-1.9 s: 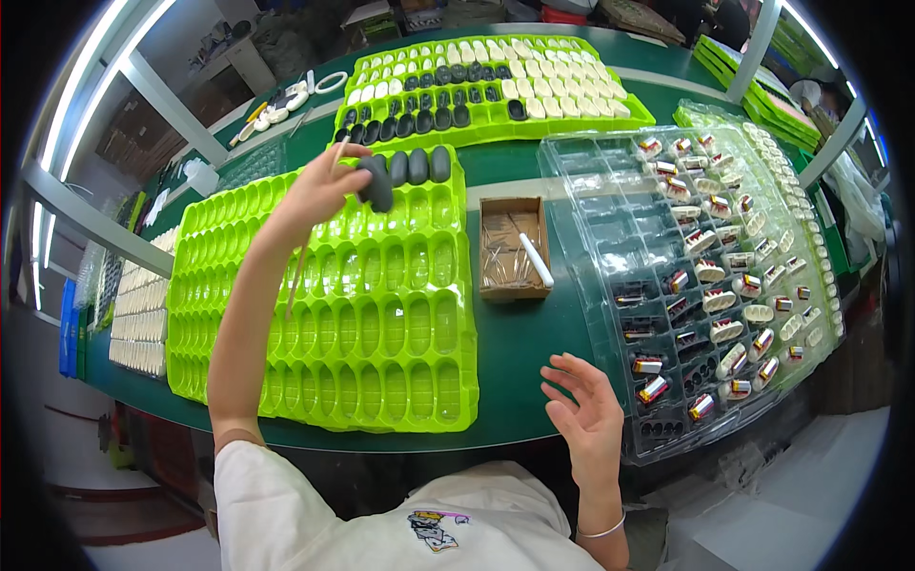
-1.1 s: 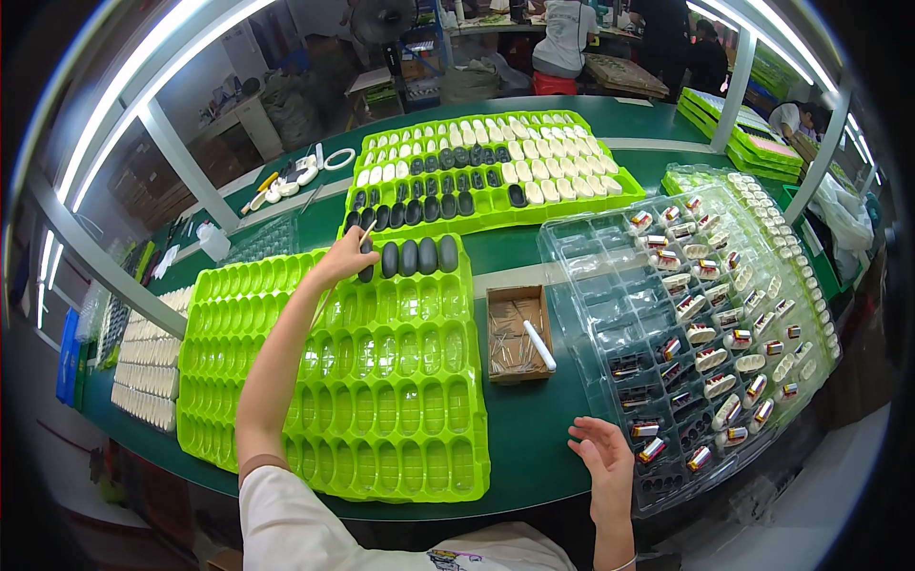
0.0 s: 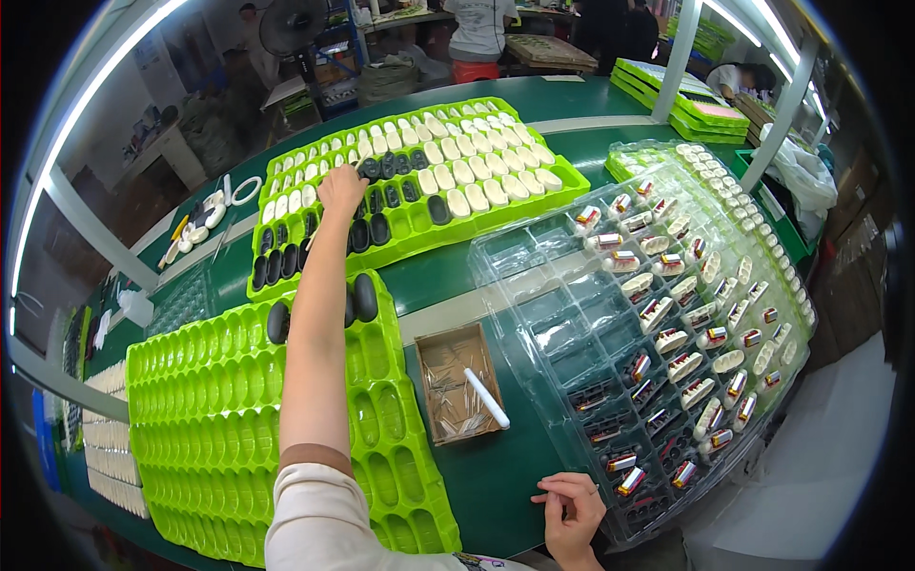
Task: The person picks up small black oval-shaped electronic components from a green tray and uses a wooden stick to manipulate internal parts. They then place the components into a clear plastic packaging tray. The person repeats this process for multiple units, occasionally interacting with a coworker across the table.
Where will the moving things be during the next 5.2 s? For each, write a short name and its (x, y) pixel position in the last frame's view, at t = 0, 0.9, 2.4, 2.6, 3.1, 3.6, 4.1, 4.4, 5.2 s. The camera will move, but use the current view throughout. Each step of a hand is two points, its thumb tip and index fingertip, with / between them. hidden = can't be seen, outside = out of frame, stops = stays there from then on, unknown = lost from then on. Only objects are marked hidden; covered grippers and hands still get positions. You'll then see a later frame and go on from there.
wooden stick: (316, 231) (566, 476) (459, 560) (477, 555) (497, 545) (497, 545) (489, 545) (481, 547) (510, 518)
black oval case lid: hidden (613, 496) (572, 516) (581, 511) (599, 518) (584, 516) (570, 514) (564, 519) (550, 487)
black case insert with battery: hidden hidden (506, 519) (531, 505) (551, 500) (560, 509) (550, 513) (546, 518) (536, 487)
left hand: (365, 183)/(353, 181) (587, 499)/(592, 482) (506, 535)/(478, 504) (521, 528)/(493, 507) (550, 525)/(540, 498) (555, 535)/(545, 509) (549, 538)/(539, 515) (544, 536)/(534, 518) (512, 512)/(512, 504)
right hand: (552, 488)/(548, 484) (615, 509)/(628, 465) (568, 533)/(586, 472) (583, 527)/(601, 458) (585, 539)/(596, 491) (572, 533)/(582, 486) (560, 532)/(568, 478) (553, 539)/(560, 482) (542, 496)/(549, 455)

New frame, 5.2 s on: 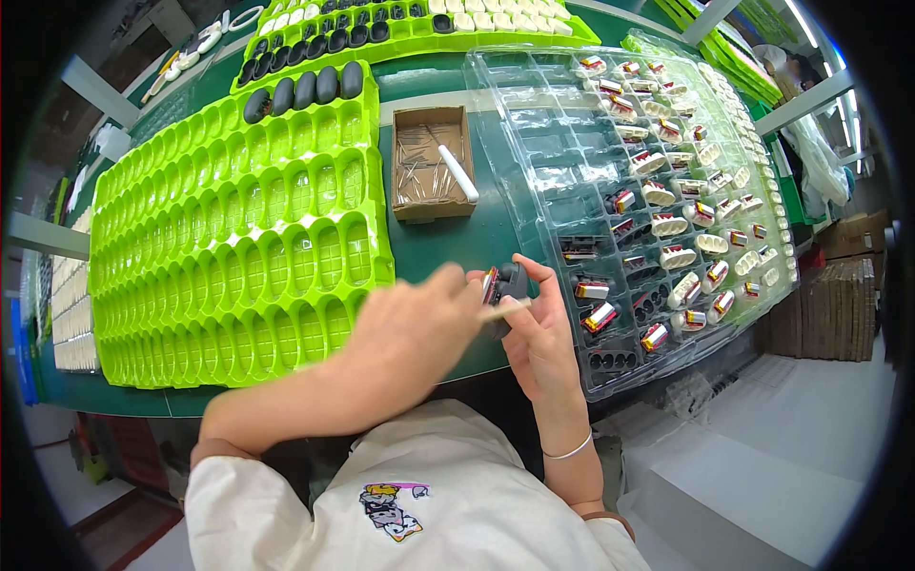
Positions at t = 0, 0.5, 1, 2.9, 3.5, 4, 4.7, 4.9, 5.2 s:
wooden stick: (465, 320) (377, 146) hidden (448, 309) (476, 368) (488, 395) (486, 412) stops
black oval case lid: (515, 293) (517, 301) (518, 294) (524, 316) (540, 303) (576, 306) (574, 333) (564, 343) (561, 343)
black case insert with battery: (499, 290) (505, 297) (508, 289) (511, 309) (527, 295) (551, 304) (547, 328) (540, 336) (537, 337)
thin metal hinge pin: hidden hidden hidden (521, 337) (534, 327) (542, 343) (531, 372) hidden hidden
left hand: (468, 311)/(468, 303) (403, 162)/(395, 157) (449, 233)/(447, 221) (524, 363)/(479, 295) (480, 377)/(473, 385) (491, 404)/(484, 403) (488, 417)/(479, 422) (490, 421)/(485, 417) (491, 418)/(489, 413)
right hand: (505, 298)/(517, 257) (515, 292)/(521, 259) (535, 278)/(527, 250) (536, 297)/(521, 260) (559, 282)/(548, 246) (591, 292)/(592, 249) (578, 334)/(585, 291) (580, 343)/(579, 303) (583, 343)/(575, 302)

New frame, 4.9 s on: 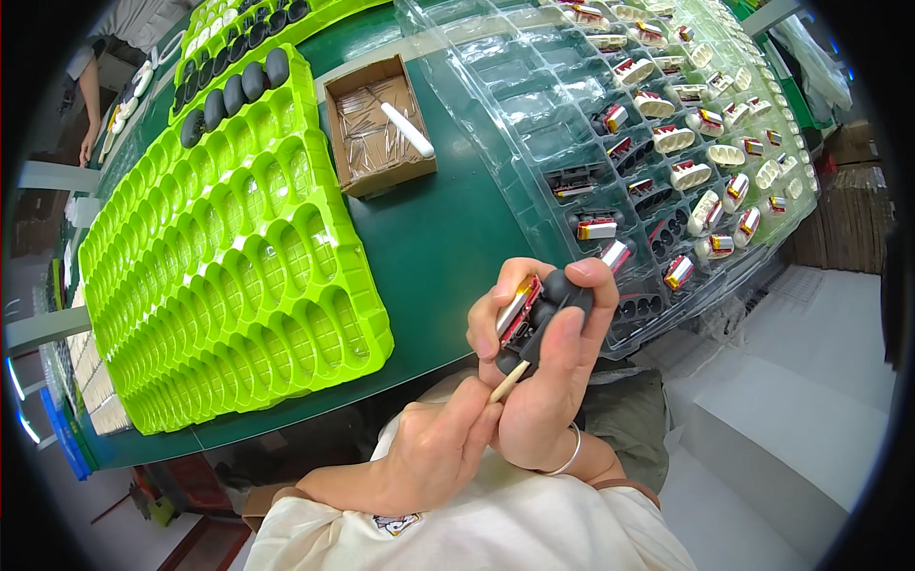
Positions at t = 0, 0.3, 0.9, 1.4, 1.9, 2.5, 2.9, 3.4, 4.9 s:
wooden stick: (490, 401) (492, 399) (486, 395) (405, 346) (364, 346) (341, 332) (273, 284) (146, 154) (327, 33)
black oval case lid: (559, 318) (556, 319) (550, 313) (537, 308) (514, 275) (469, 282) (315, 238) (157, 154) (177, 137)
black case insert with battery: (526, 314) (523, 315) (515, 308) (495, 313) (473, 293) (429, 289) (339, 221) (180, 144) hidden
left hand: (496, 407)/(490, 404) (496, 404)/(493, 398) (491, 401)/(491, 396) (482, 350)/(466, 301) (457, 330)/(421, 261) (424, 343)/(400, 255) (349, 255)/(313, 185) (172, 122)/(161, 132) (365, 73)/(358, 66)
right hand: (579, 317)/(572, 262) (583, 316)/(566, 261) (569, 311)/(557, 249) (522, 347)/(565, 214) (485, 324)/(500, 266) (445, 332)/(461, 270) (330, 282)/(342, 214) (426, 265)/(429, 225) (481, 218)/(498, 157)

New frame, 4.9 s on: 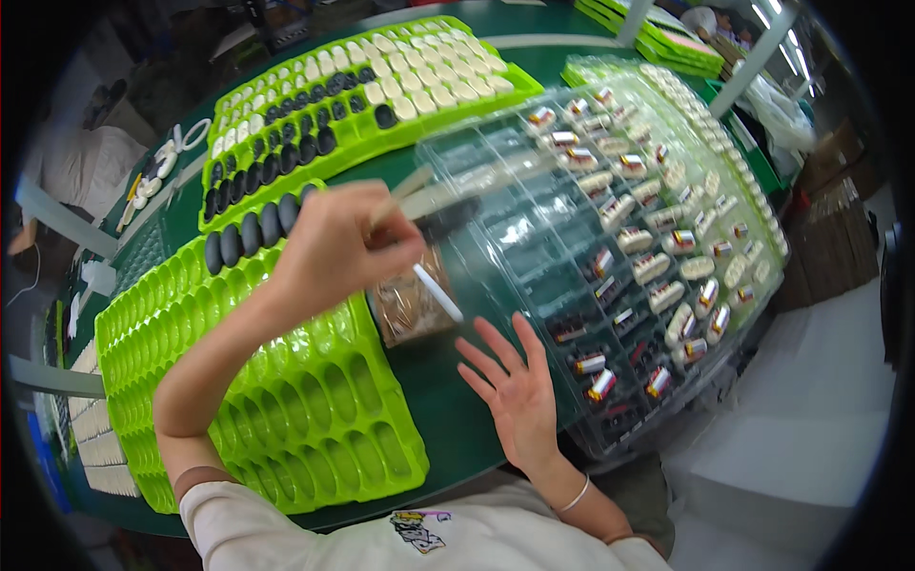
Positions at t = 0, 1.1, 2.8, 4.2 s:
wooden stick: (375, 204) (562, 297) (443, 469) (434, 470)
black oval case lid: (446, 221) (631, 414) (538, 443) (525, 441)
black case insert with battery: hidden (576, 317) (504, 434) (491, 438)
left hand: (409, 249)/(403, 241) (572, 325)/(564, 304) (506, 463)/(486, 444) (495, 469)/(473, 448)
right hand: (505, 376)/(514, 318) (632, 428)/(652, 376) (530, 463)/(534, 401) (512, 463)/(520, 394)

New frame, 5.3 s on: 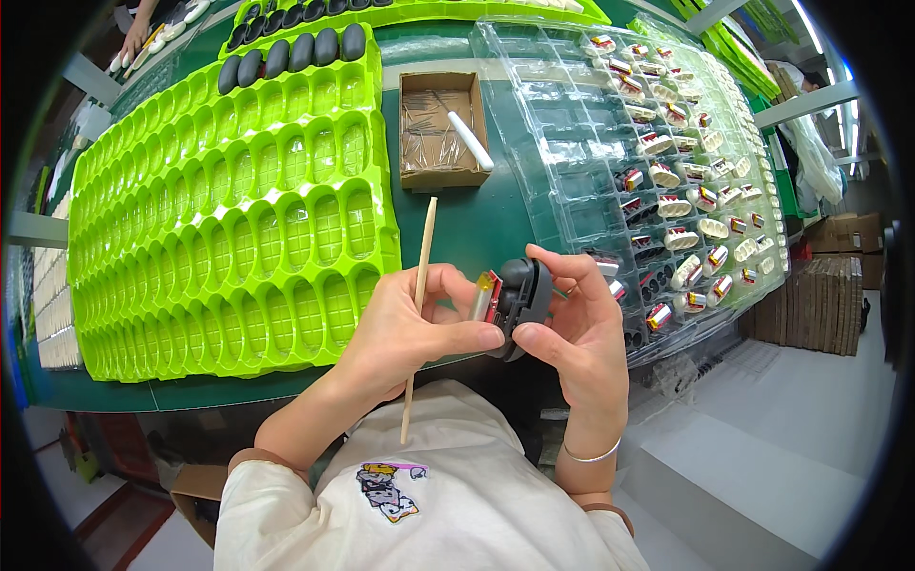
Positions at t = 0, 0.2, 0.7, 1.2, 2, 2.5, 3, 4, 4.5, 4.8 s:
wooden stick: (417, 323) (417, 323) (428, 326) (413, 128) (407, 90) (401, 213) (447, 297) (450, 305) (479, 303) (505, 353)
black oval case lid: (532, 307) (528, 310) (533, 304) (542, 283) (532, 283) (533, 266) (564, 273) (565, 285) (549, 276) (582, 274)
black case insert with battery: (502, 300) (501, 303) (503, 297) (520, 281) (511, 283) (523, 254) (542, 264) (544, 275) (536, 266) (566, 267)
thin metal hinge pin: hidden hidden hidden hidden hidden hidden hidden (539, 314) (545, 295) (561, 302)
left hand: (494, 337)/(474, 307) (496, 336)/(477, 308) (501, 325)/(494, 307) (435, 146)/(424, 142) (413, 123)/(415, 112) (464, 257)/(468, 241) (531, 313)/(510, 311) (543, 333)/(507, 306) (544, 317)/(501, 292) (510, 361)/(502, 378)
right hand: (512, 333)/(529, 251) (513, 335)/(526, 256) (522, 316)/(531, 249) (544, 281)/(553, 240) (529, 275)/(536, 241) (561, 252)/(545, 217) (576, 268)/(570, 227) (577, 280)/(572, 235) (571, 257)/(555, 229) (600, 257)/(591, 224)

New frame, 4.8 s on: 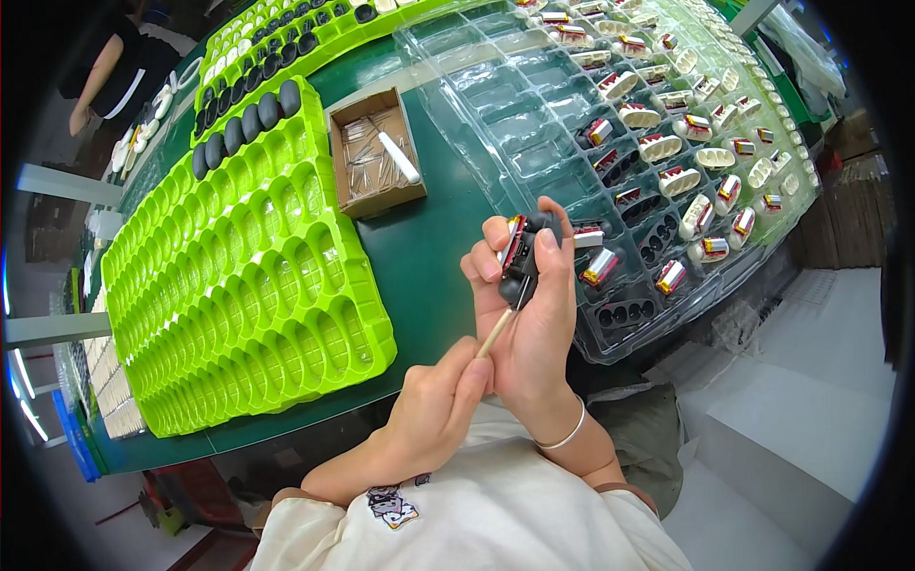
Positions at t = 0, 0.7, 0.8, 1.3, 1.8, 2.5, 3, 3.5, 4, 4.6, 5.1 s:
wooden stick: (479, 355) (479, 379) (480, 383) (480, 396) (490, 387) (392, 326) (390, 352) (370, 335) (173, 218) (230, 117) (279, 58)
black oval case lid: (538, 257) (549, 269) (549, 273) (541, 317) (547, 309) (520, 291) (521, 290) (498, 298) (191, 164) (204, 174) (214, 182)
black case insert with battery: (516, 254) (514, 272) (512, 276) (497, 317) (504, 308) (471, 294) (474, 304) (439, 310) hidden hidden hidden
thin metal hinge pin: (522, 293) (516, 320) (516, 326) hidden hidden hidden hidden hidden hidden hidden hidden
left hand: (484, 364)/(483, 381) (485, 388)/(480, 390) (485, 392)/(479, 394) (486, 401)/(485, 392) (494, 396)/(501, 371) (462, 329)/(445, 291) (466, 349)/(435, 289) (434, 338)/(415, 292) (174, 169)/(174, 188) (236, 77)/(229, 82) (322, 6)/(306, 10)
right hand: (549, 233)/(537, 199) (549, 254)/(547, 211) (546, 263)/(550, 214) (521, 320)/(539, 260) (545, 299)/(539, 249) (482, 327)/(503, 248) (481, 334)/(513, 265) (453, 354)/(480, 268) (449, 299)/(466, 234) (484, 273)/(493, 233) (496, 293)/(494, 270)

